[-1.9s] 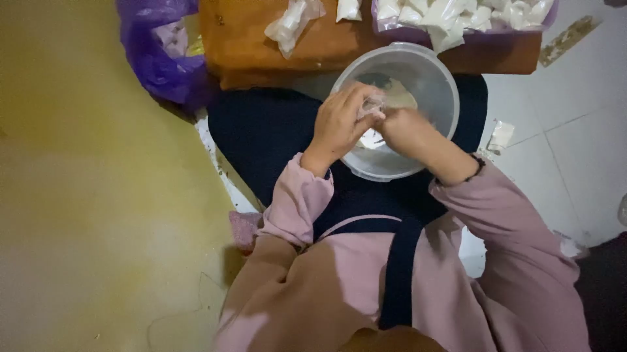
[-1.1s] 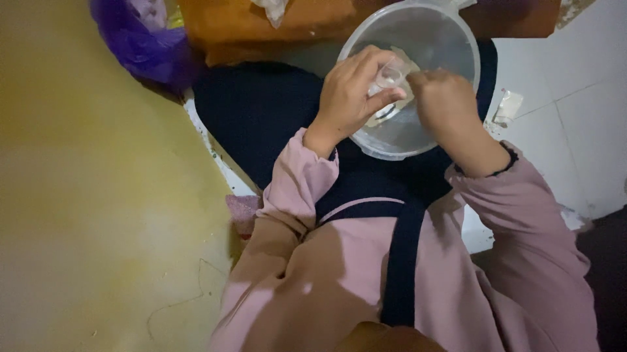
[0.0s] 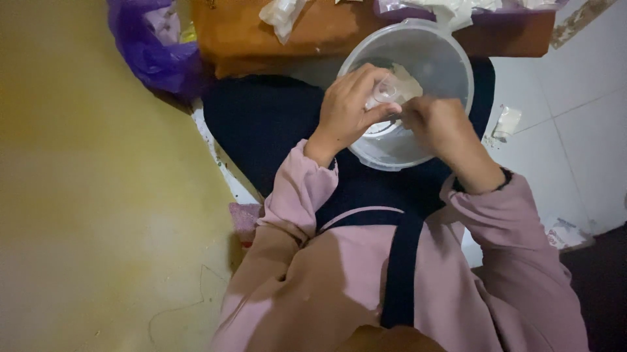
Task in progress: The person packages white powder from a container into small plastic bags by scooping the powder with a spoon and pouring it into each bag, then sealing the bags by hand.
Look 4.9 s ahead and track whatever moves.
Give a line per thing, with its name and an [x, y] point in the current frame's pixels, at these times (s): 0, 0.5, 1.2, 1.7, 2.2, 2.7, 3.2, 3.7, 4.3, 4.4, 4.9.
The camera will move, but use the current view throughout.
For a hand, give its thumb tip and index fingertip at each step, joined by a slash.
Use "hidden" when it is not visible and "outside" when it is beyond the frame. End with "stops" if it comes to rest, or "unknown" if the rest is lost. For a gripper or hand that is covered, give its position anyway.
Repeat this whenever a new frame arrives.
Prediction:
metal spoon: [401, 117] [443, 91] [466, 83] [464, 81] [470, 70] [429, 95] [444, 84] [396, 104] [399, 100] [399, 99] [401, 95]
small clear plastic bag: [383, 92] [368, 86] [372, 88] [372, 88] [371, 89] [370, 87] [367, 84] [371, 87] [378, 93] stops
left hand: [403, 108]/[388, 80] [389, 99]/[376, 75] [391, 100]/[378, 74] [391, 101]/[378, 76] [391, 102]/[378, 76] [386, 97]/[376, 73] [373, 85]/[376, 74] [390, 103]/[374, 74] [395, 109]/[380, 79] [392, 106]/[378, 78] [395, 110]/[383, 80]
right hand: [406, 116]/[406, 119] [494, 85]/[494, 73] [520, 77]/[521, 70] [520, 69]/[523, 62] [555, 60]/[566, 55] [463, 89]/[468, 107] [485, 81]/[480, 86] [410, 102]/[400, 102] [387, 110]/[390, 114] [385, 115]/[391, 120] [419, 98]/[413, 97]

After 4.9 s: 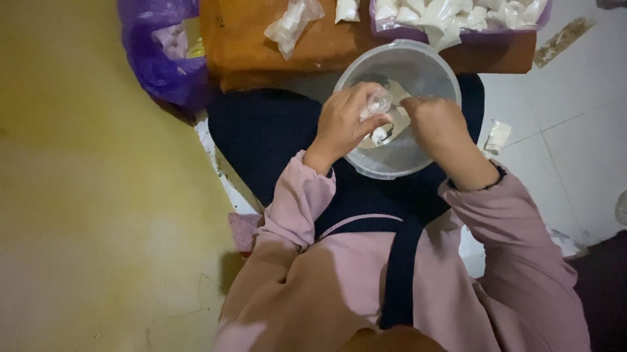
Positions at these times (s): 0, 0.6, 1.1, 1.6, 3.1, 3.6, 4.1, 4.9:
metal spoon: [399, 107] [396, 132] [397, 129] [413, 99] [425, 103] [404, 112] [416, 106] [423, 107]
left hand: [394, 120]/[382, 92] [396, 124]/[384, 96] [398, 127]/[387, 100] [394, 125]/[380, 93] [390, 116]/[382, 84] [390, 115]/[384, 78] [386, 112]/[381, 72] [382, 112]/[378, 76]
right hand: [416, 109]/[410, 108] [409, 124]/[405, 121] [398, 123]/[397, 120] [442, 96]/[437, 90] [456, 100]/[460, 95] [426, 117]/[425, 122] [445, 104]/[442, 114] [447, 104]/[447, 109]

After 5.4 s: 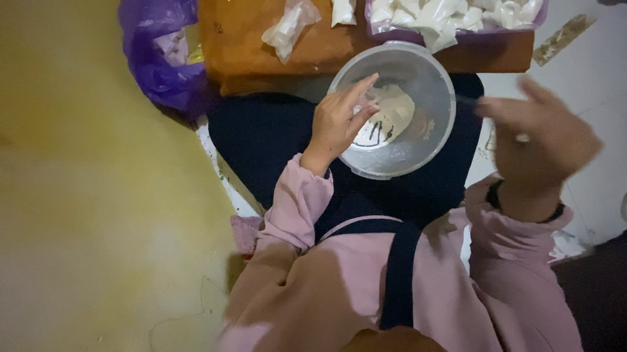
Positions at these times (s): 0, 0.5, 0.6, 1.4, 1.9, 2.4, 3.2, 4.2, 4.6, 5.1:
metal spoon: [462, 101] [412, 105] [404, 110] [397, 124] [385, 131] [388, 132] [402, 105] [440, 94] [410, 108] [450, 90]
right hand: [487, 99]/[499, 101] [430, 112]/[421, 112] [422, 113]/[409, 111] [416, 121]/[406, 118] [398, 125]/[390, 124] [399, 122]/[393, 117] [431, 104]/[421, 97] [489, 89]/[483, 78] [439, 113]/[436, 119] [492, 88]/[492, 66]

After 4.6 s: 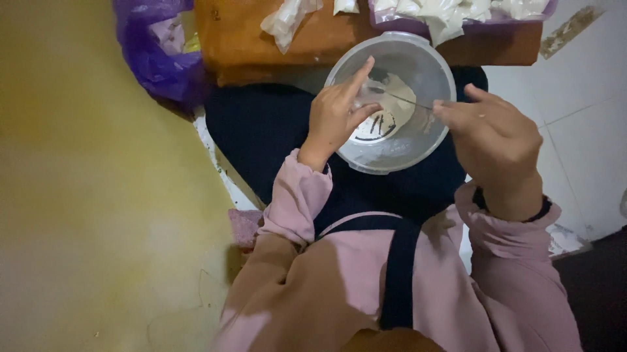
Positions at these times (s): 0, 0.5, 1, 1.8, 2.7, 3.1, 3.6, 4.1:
metal spoon: [411, 103] [452, 84] [404, 98] [389, 124] [397, 101] [433, 80] [459, 79] [412, 106]
left hand: [381, 109]/[372, 61] [378, 101]/[370, 61] [384, 109]/[376, 67] [391, 114]/[385, 71] [388, 113]/[378, 68] [383, 110]/[368, 64] stops
right hand: [442, 108]/[438, 114] [496, 82]/[497, 59] [418, 108]/[409, 91] [396, 116]/[399, 112] [395, 103]/[401, 96] [471, 73]/[474, 67] [523, 67]/[531, 60] [444, 110]/[442, 114]

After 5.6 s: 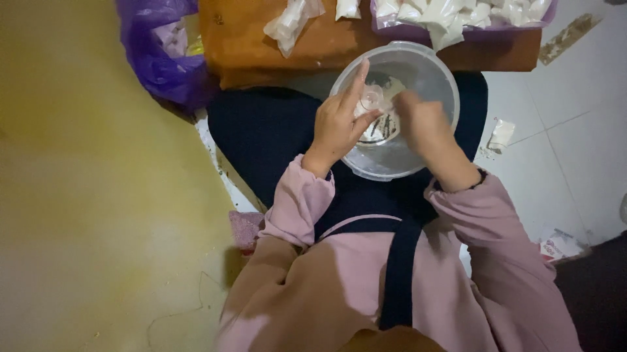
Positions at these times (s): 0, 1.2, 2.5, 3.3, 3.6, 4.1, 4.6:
metal spoon: [394, 110] [391, 110] [423, 84] [426, 100] [412, 106] [446, 84] [399, 111]
left hand: [381, 113]/[363, 66] [384, 116]/[366, 65] [381, 111]/[357, 63] [382, 111]/[362, 60] [379, 109]/[354, 59] [362, 107]/[354, 58] [376, 111]/[367, 88]
right hand: [402, 112]/[398, 102] [399, 111]/[396, 102] [460, 80]/[455, 77] [458, 99]/[457, 98] [441, 114]/[439, 120] [478, 95]/[480, 66] [412, 113]/[408, 109]

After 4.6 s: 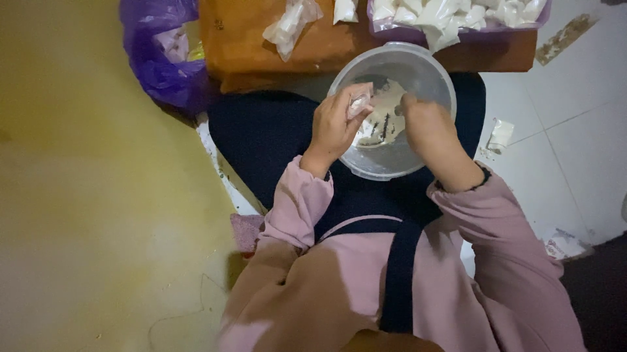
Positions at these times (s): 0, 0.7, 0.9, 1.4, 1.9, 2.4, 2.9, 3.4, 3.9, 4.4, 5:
metal spoon: [399, 110] [394, 127] [395, 118] [399, 94] [396, 89] [393, 85] [402, 84] [414, 81] [391, 128] [405, 108] [391, 125]
small clear plastic bag: [359, 102] [360, 106] [361, 109] [365, 109] [365, 109] [367, 110] [364, 110] [367, 107] [376, 111] stops
left hand: [376, 111]/[367, 87] [383, 117]/[365, 99] [382, 121]/[364, 100] [387, 122]/[364, 98] [385, 123]/[363, 99] [387, 123]/[366, 99] [385, 123]/[364, 100] [387, 122]/[366, 96] [394, 125]/[372, 96] [395, 122]/[375, 102] [397, 120]/[377, 95]
right hand: [412, 112]/[408, 108] [407, 125]/[400, 118] [399, 130]/[394, 125] [412, 104]/[409, 97] [390, 132]/[387, 134] [403, 94]/[397, 87] [384, 135]/[382, 136] [426, 81]/[432, 68] [403, 115]/[401, 111] [418, 113]/[415, 112] [396, 125]/[394, 120]

